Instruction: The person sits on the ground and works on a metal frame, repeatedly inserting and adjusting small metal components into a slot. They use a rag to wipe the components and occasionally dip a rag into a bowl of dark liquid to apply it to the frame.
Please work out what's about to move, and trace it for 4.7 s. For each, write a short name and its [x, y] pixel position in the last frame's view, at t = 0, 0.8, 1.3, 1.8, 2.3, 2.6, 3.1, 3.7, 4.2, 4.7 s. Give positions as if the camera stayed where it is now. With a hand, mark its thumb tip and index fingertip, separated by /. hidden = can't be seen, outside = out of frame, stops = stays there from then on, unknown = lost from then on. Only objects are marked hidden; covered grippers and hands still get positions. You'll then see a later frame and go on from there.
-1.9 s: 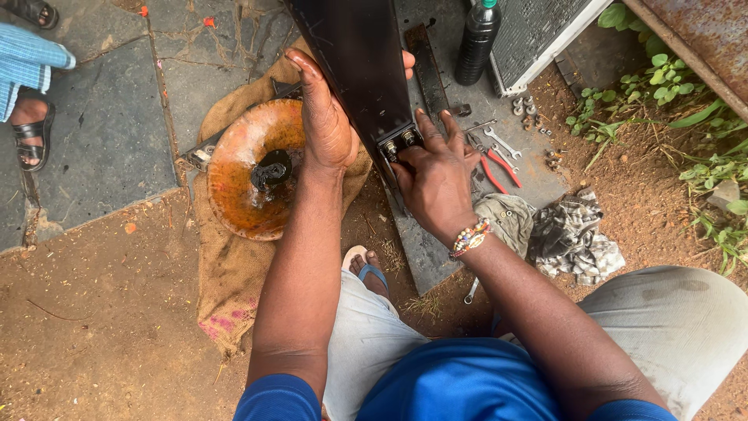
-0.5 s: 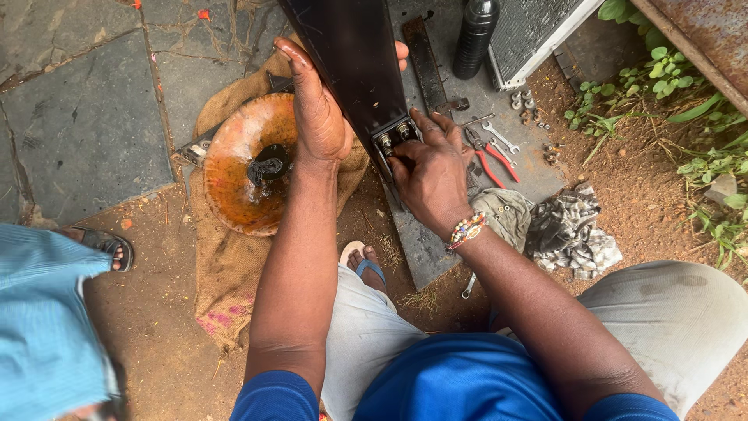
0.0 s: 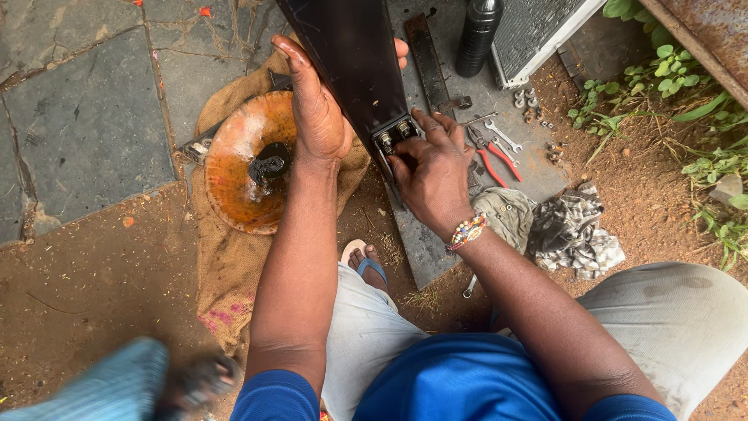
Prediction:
black metal frame: [353, 64] [355, 64] [355, 64] [358, 66] [358, 62] [358, 62] [354, 61] [357, 57] [364, 61] [338, 71]
left hand: [277, 58]/[369, 28] [283, 59]/[369, 25] [279, 55]/[372, 29] [282, 50]/[380, 32] [281, 50]/[377, 27] [279, 49]/[377, 27] [279, 50]/[376, 29] [286, 48]/[382, 29] [276, 37]/[359, 20] [244, 57]/[272, 22]
right hand: [393, 165]/[397, 150] [395, 166]/[400, 150] [394, 165]/[398, 148] [393, 166]/[398, 153] [392, 163]/[397, 149] [392, 165]/[402, 153] [393, 166]/[399, 148] [394, 162]/[402, 147] [445, 144]/[446, 140] [529, 178]/[532, 187]

